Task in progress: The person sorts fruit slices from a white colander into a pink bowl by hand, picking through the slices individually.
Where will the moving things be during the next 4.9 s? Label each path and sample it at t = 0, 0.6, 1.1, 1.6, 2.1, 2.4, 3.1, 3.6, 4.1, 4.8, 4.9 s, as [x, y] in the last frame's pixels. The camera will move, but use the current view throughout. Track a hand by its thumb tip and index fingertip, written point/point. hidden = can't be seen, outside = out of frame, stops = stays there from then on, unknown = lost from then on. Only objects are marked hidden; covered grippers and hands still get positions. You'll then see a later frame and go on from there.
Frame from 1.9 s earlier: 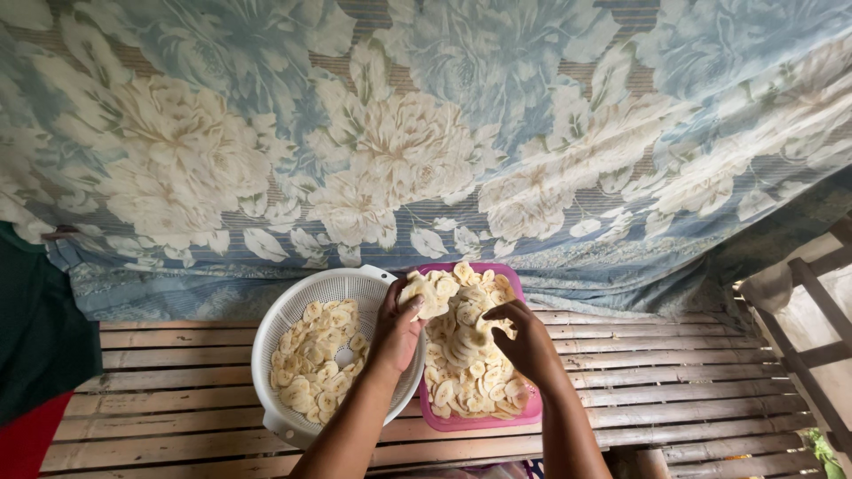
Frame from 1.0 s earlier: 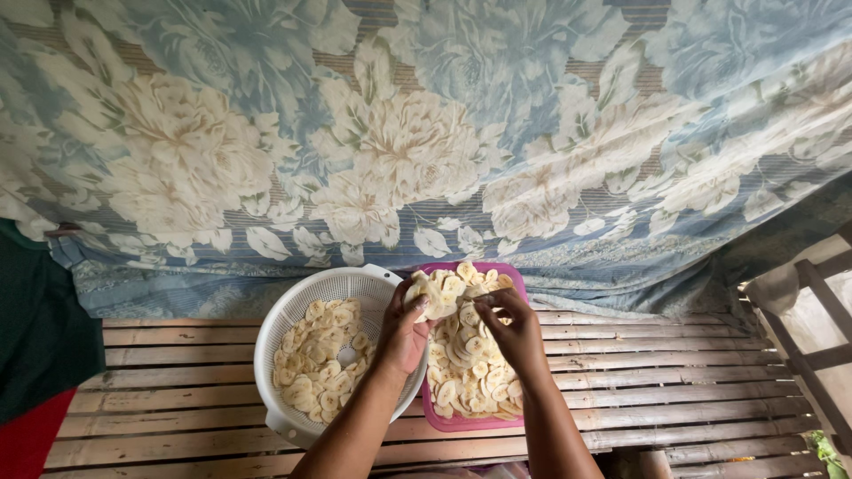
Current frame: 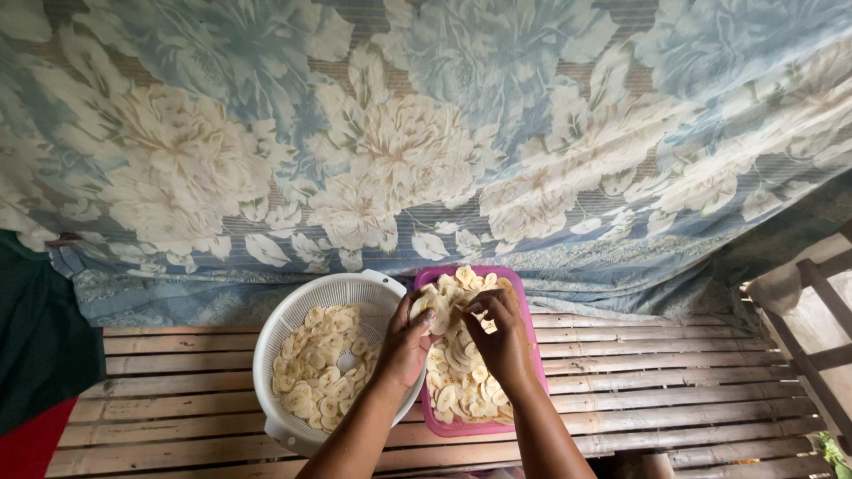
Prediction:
handful of banana slices: [438, 307] [440, 314] [439, 313] [444, 314] [444, 313] [433, 306] [435, 307] [447, 322] [434, 298] stops
left hand: [431, 312]/[430, 288] [442, 317]/[440, 303] [451, 319]/[445, 301] [448, 318]/[443, 296] [448, 320]/[445, 300] [431, 311]/[426, 289] [435, 319]/[436, 300] [456, 330]/[462, 314] [438, 303]/[443, 289] [427, 293]/[433, 273] [427, 296]/[434, 275]
right hand: [465, 316]/[471, 308] [500, 310]/[502, 305] [494, 317]/[493, 310] [474, 328]/[481, 319] [481, 317]/[484, 307] [489, 320]/[488, 322] [487, 318]/[487, 319] [461, 314]/[460, 304] [463, 303]/[463, 290] [458, 303]/[453, 280] [460, 302]/[456, 285]

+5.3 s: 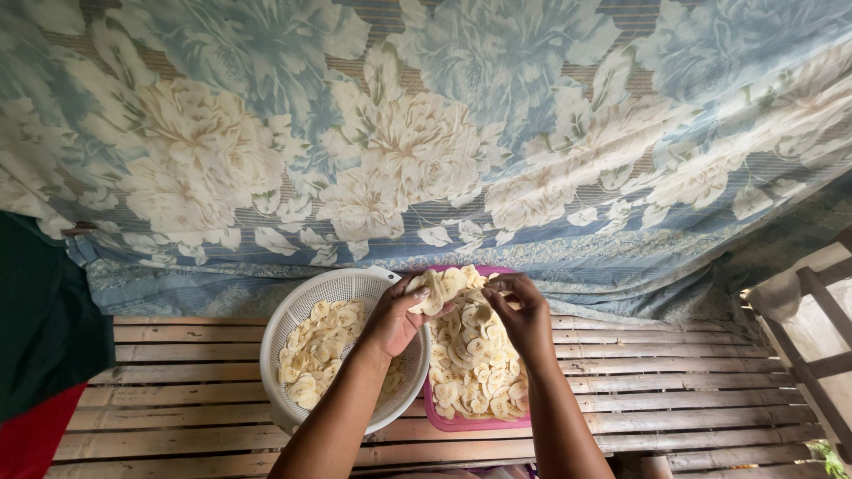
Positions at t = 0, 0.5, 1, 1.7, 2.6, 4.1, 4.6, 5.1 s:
handful of banana slices: [435, 290] [447, 303] [448, 302] [451, 305] [449, 300] [462, 317] [449, 288] [453, 285]
left hand: [423, 293]/[435, 273] [438, 307]/[452, 289] [434, 305]/[451, 289] [440, 312]/[458, 293] [446, 300]/[454, 283] [463, 318]/[472, 301] [430, 282]/[445, 269] [436, 286]/[452, 267]
right hand: [485, 292]/[486, 291] [474, 305]/[471, 295] [485, 304]/[485, 292] [488, 309]/[480, 301] [499, 307]/[497, 298] [491, 309]/[488, 308] [465, 308]/[463, 294] [445, 311]/[444, 293]

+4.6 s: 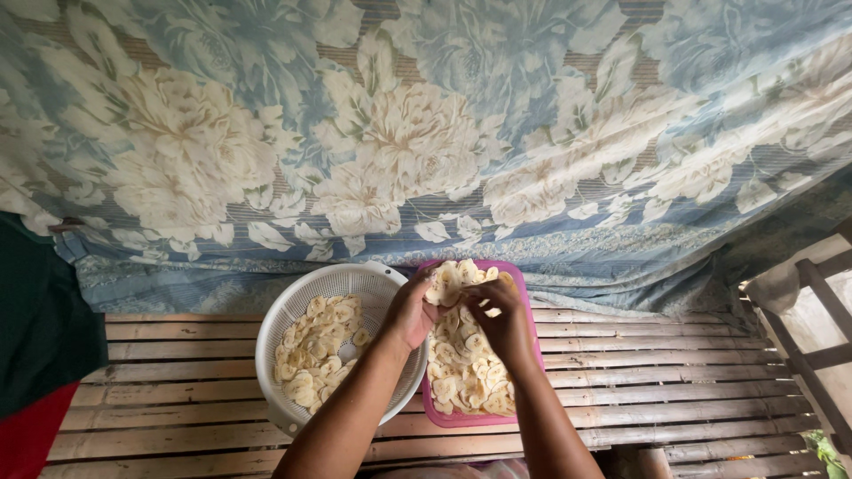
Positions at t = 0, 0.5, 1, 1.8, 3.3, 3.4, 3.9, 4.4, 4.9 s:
left hand: [430, 277]/[445, 264] [436, 281]/[452, 262] [437, 283]/[452, 257] [451, 310]/[456, 263] [439, 283]/[449, 267] stops
right hand: [465, 303]/[464, 289] [445, 307]/[444, 288] [497, 287]/[486, 290] [450, 300]/[460, 282] [462, 320]/[454, 301] [461, 319]/[452, 299] [453, 315]/[453, 298] [461, 303]/[460, 290] [482, 297]/[483, 285]

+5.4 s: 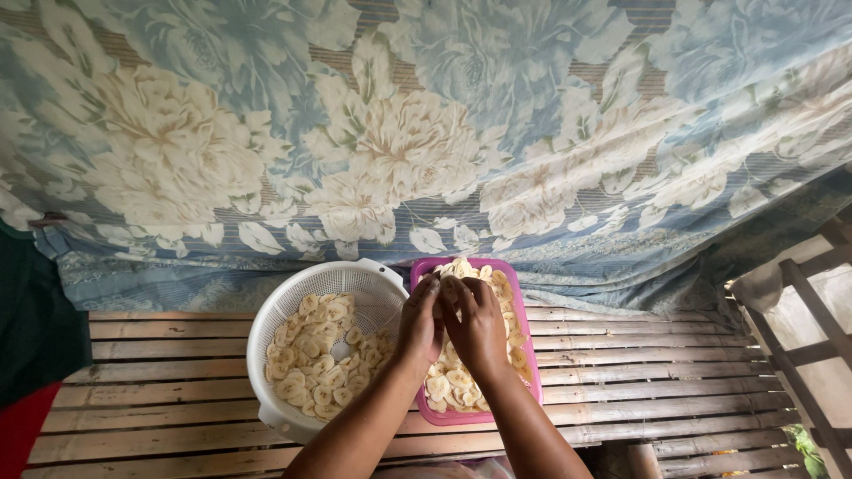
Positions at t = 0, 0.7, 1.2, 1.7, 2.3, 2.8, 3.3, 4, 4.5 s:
left hand: [434, 283]/[442, 274] [445, 285]/[444, 275] [449, 286]/[446, 271] [440, 278]/[443, 274] [437, 280]/[442, 275] [440, 277]/[448, 275] [443, 272]/[445, 268] [445, 277]/[458, 257] [450, 284]/[454, 256]
right hand: [446, 301]/[452, 277] [469, 289]/[475, 270] [457, 281]/[465, 260] [479, 273]/[476, 262] [459, 284]/[456, 273] [455, 287]/[458, 269] [487, 275]/[488, 270] [453, 291]/[455, 271] [460, 282]/[466, 270]

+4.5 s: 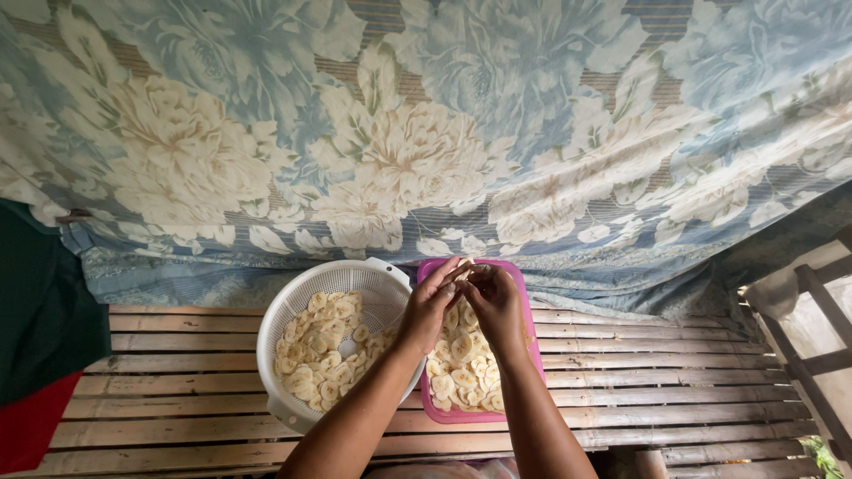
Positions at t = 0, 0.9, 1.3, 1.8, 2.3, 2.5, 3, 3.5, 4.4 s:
handful of banana slices: [459, 270] [442, 266] [459, 265] [461, 253] [445, 248] [462, 253] [466, 263] [462, 268] [469, 261]
left hand: [453, 284]/[458, 257] [436, 273]/[436, 254] [458, 283]/[455, 259] [453, 258]/[453, 238] [440, 254]/[439, 240] [464, 272]/[461, 249] [457, 263]/[459, 248] [450, 270]/[458, 267] [462, 271]/[467, 266]
right hand: [463, 283]/[470, 271] [472, 274]/[473, 269] [470, 267]/[465, 264] [470, 253]/[469, 249] [473, 259]/[471, 258] [469, 256]/[466, 253] [479, 263]/[477, 256] [473, 278]/[473, 262] [473, 268]/[476, 260]

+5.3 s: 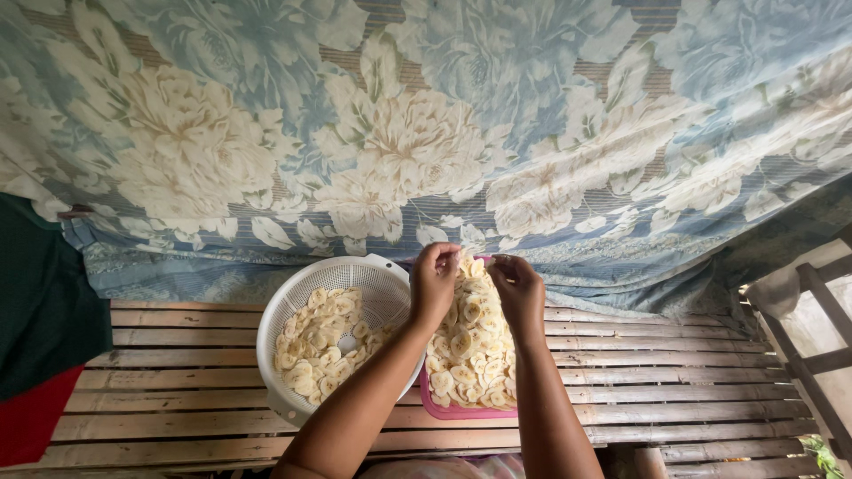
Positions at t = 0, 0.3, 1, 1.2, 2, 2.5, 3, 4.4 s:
handful of banana slices: hidden hidden hidden hidden [322, 312] [325, 286] [373, 304] [398, 288]
left hand: [457, 255]/[458, 247] [456, 271]/[468, 252] [338, 319]/[358, 302] [332, 318]/[345, 305] [309, 331]/[328, 302] [333, 286]/[338, 275] [378, 306]/[377, 295] [409, 303]/[400, 281]
right hand: [491, 269]/[496, 260] [499, 269]/[501, 265] [444, 304]/[441, 292] [387, 353]/[396, 340] [384, 344]/[399, 346] [391, 338]/[391, 330] [387, 301]/[388, 292] [415, 308]/[421, 298]

